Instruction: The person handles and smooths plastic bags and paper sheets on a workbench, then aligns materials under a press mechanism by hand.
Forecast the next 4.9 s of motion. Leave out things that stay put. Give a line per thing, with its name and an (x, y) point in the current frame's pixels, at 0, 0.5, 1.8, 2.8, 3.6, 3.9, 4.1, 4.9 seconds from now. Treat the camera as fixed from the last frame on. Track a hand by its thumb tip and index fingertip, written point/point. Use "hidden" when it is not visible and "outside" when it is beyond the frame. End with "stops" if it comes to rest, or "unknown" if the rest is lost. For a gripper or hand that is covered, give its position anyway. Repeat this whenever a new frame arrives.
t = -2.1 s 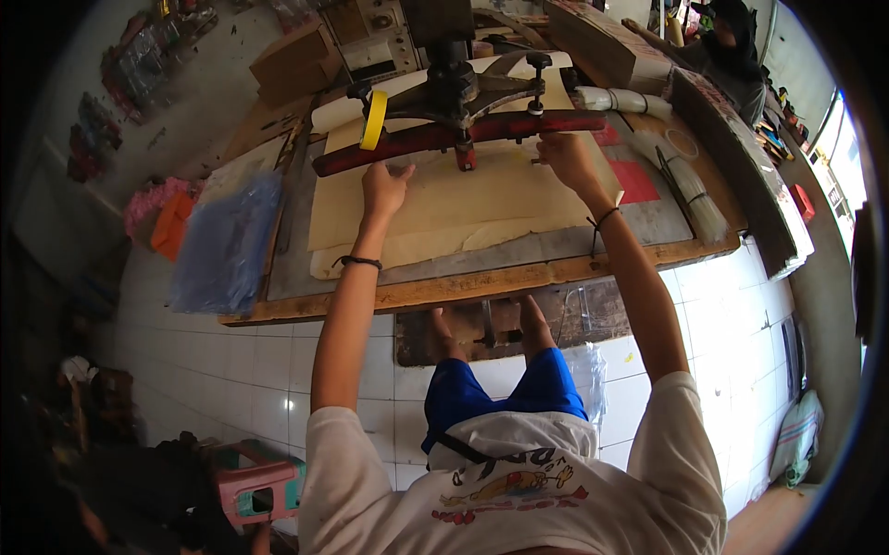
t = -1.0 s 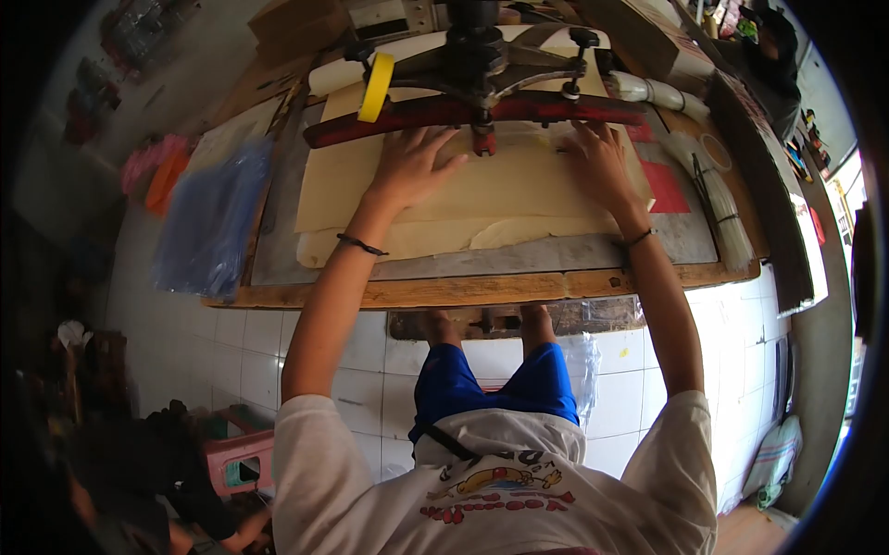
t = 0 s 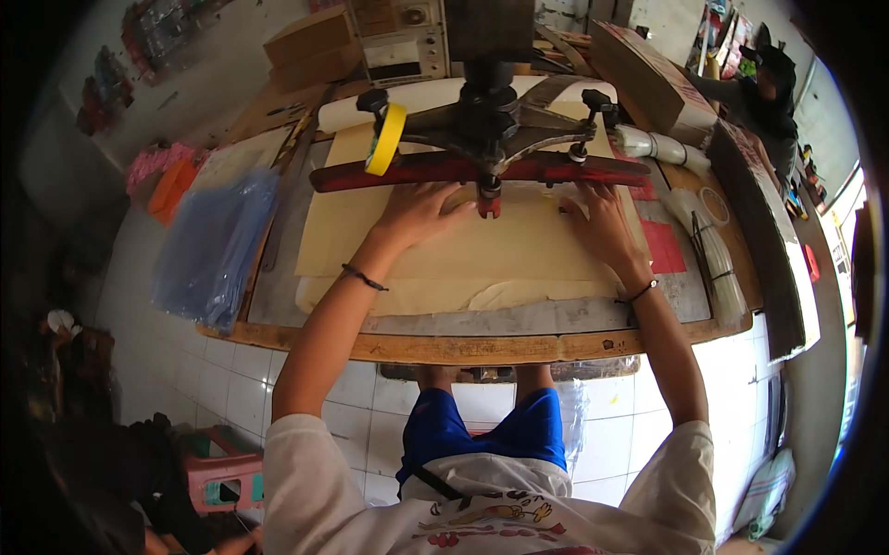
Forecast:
left hand: (469, 210)/(455, 182) (448, 215)/(442, 184) (421, 208)/(426, 185) (440, 209)/(447, 180) (448, 199)/(438, 181) (447, 197)/(443, 181) (446, 197)/(444, 180) (457, 217)/(450, 182)
right hand: (569, 204)/(576, 173) (580, 207)/(582, 180) (571, 201)/(572, 184) (584, 205)/(569, 179) (556, 219)/(570, 180) (557, 227)/(568, 183) (553, 228)/(566, 187) (555, 235)/(568, 200)

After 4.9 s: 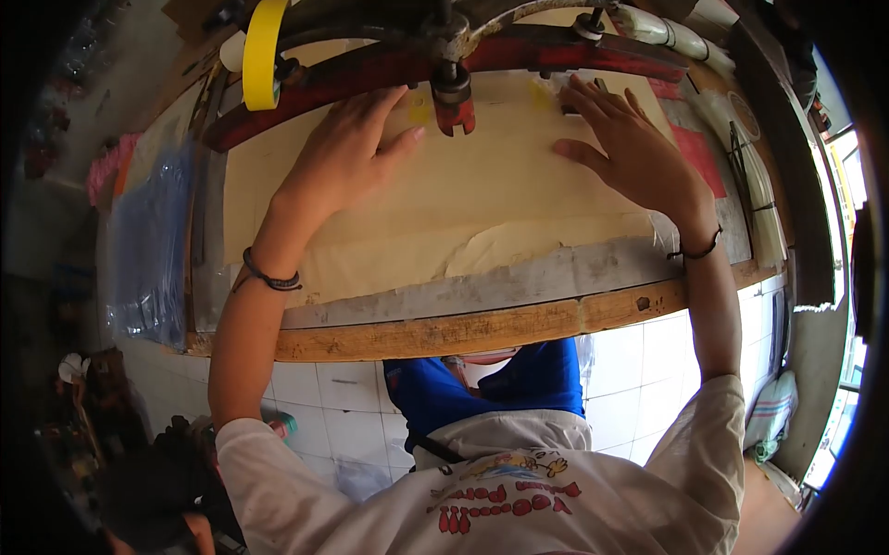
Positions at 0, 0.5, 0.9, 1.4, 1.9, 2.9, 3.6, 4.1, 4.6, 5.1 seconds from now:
clear plastic strip: (483, 89) (490, 94) (498, 93) (497, 86) (492, 92) (485, 92) (487, 89) (488, 89) (500, 88) (514, 88)
left hand: (413, 136)/(396, 88) (422, 150)/(421, 104) (441, 151)/(443, 111) (455, 148)/(481, 102) (451, 148)/(471, 102) (450, 145)/(453, 119) (455, 141)/(449, 113) (467, 149)/(483, 117) (483, 145)/(499, 110) (512, 145)/(517, 111)
right hand: (561, 148)/(573, 95) (558, 155)/(573, 96) (560, 150)/(572, 89) (580, 140)/(594, 73) (587, 140)/(586, 77) (589, 121)/(594, 74) (578, 103)/(584, 71) (579, 99)/(583, 84) (567, 94)/(568, 75) (558, 102)/(569, 80)

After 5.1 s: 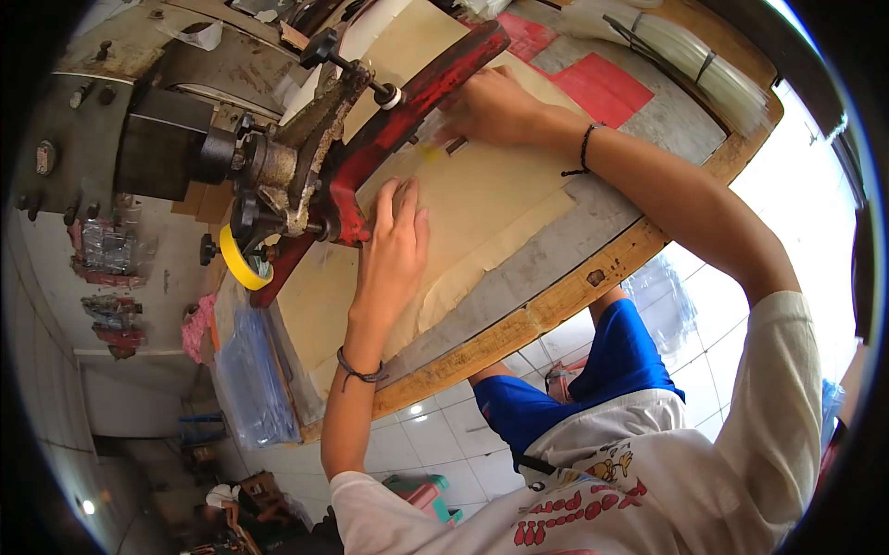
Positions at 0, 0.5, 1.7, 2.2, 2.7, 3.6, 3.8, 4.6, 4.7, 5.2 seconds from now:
clear plastic strip: (400, 166) (397, 168) (391, 170) (390, 173) (393, 170) (386, 178) (383, 179) stops
left hand: (418, 214)/(412, 182) (439, 208)/(421, 163) (443, 200)/(428, 154) (447, 184)/(426, 136) (447, 175)/(428, 127) (451, 176)/(435, 126) (453, 174)/(434, 126) (450, 169)/(431, 124) (447, 168)/(433, 121) (453, 159)/(439, 111)
right hand: (443, 146)/(448, 114) (442, 142)/(450, 115) (442, 128)/(440, 113) (446, 127)/(438, 111) (448, 131)/(438, 109) (448, 127)/(440, 100) (449, 130)/(439, 101) (449, 126)/(437, 109) (452, 124)/(435, 103) (466, 127)/(448, 108)

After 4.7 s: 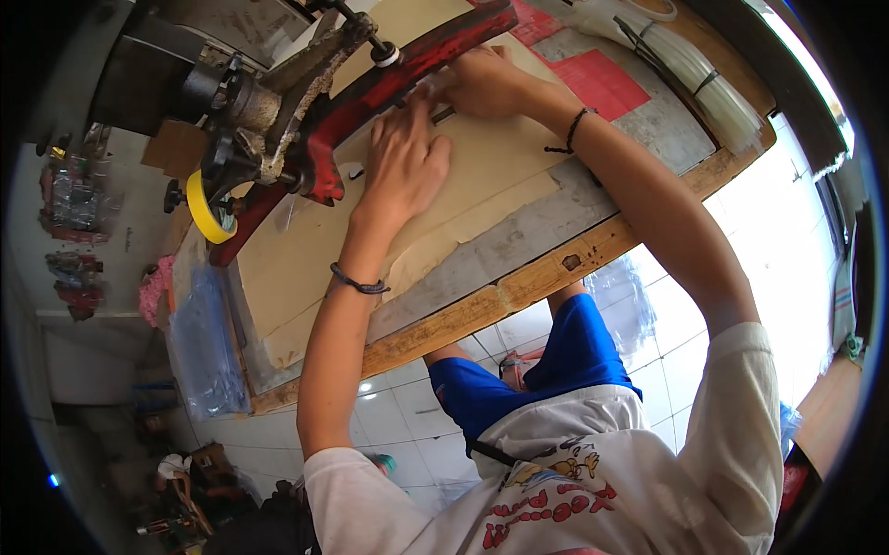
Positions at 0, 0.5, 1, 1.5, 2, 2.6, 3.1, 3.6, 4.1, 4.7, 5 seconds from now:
left hand: (432, 136)/(425, 88) (440, 128)/(433, 79) (443, 125)/(435, 79) (443, 121)/(442, 79) (448, 116)/(443, 82) (450, 118)/(445, 84) (449, 122)/(448, 88) (453, 123)/(449, 92) (449, 126)/(445, 92) stops
right hand: (442, 95)/(428, 73) (457, 99)/(441, 80) (471, 103)/(462, 75) (464, 114)/(447, 69) (464, 118)/(448, 76) (461, 119)/(450, 72) (455, 117)/(445, 73) (465, 77)/(460, 68) (411, 40)/(423, 38) (400, 48)/(412, 30) (410, 46)/(417, 36)

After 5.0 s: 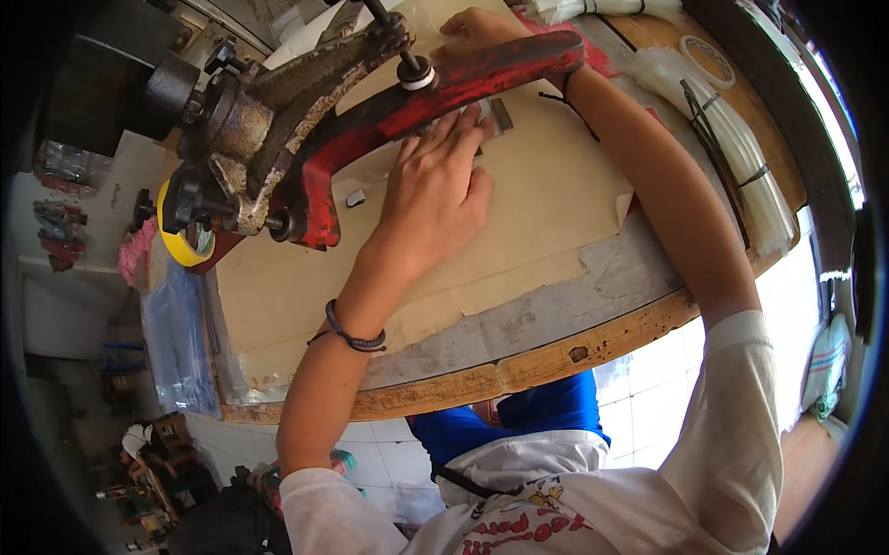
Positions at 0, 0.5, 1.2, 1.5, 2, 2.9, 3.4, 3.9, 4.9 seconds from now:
left hand: (470, 170)/(480, 123) (476, 170)/(483, 128) (470, 157)/(483, 125) (471, 159)/(477, 128) (453, 162)/(476, 135) (456, 167)/(488, 130) (443, 187)/(442, 149) (440, 194)/(442, 152) (335, 270)/(317, 225)
right hand: (441, 53)/(449, 41) (449, 40)/(433, 27) (441, 54)/(436, 48) (448, 53)/(440, 48) (464, 56)/(445, 35) (541, 106)/(494, 91) (540, 108)/(486, 92) (519, 125)/(469, 111) (512, 143)/(467, 121)

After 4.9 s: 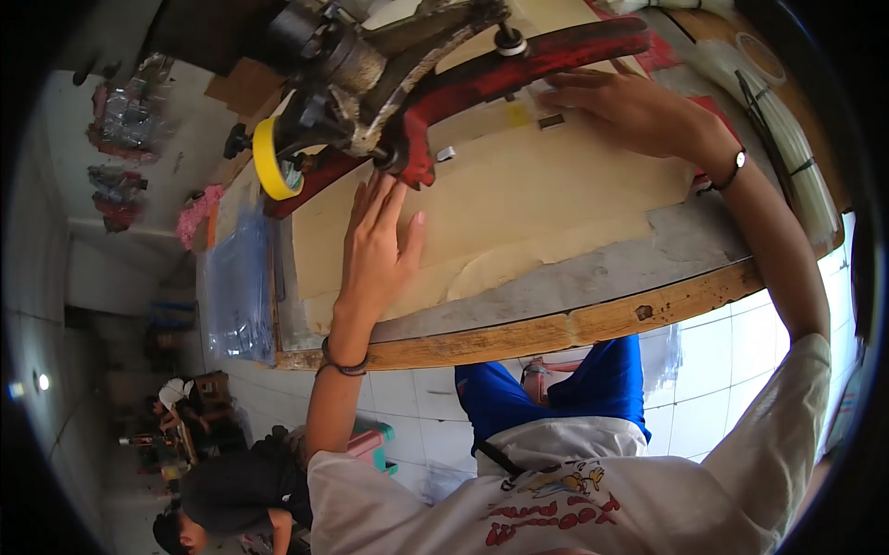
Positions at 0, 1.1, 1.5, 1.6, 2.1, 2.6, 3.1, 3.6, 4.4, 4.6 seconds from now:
left hand: (421, 217)/(407, 174) (413, 202)/(412, 163) (420, 196)/(420, 155) (420, 196)/(419, 155) (418, 199)/(417, 163) (389, 204)/(385, 176) (385, 208)/(383, 175) (375, 211)/(383, 172) stops
right hand: (590, 115)/(549, 92) (560, 126)/(541, 103) (558, 124)/(544, 109) (558, 125)/(543, 110) (564, 128)/(554, 110) (582, 129)/(578, 107) (576, 174)/(576, 105) (576, 174)/(575, 101) (576, 164)/(579, 102) (580, 156)/(580, 102)

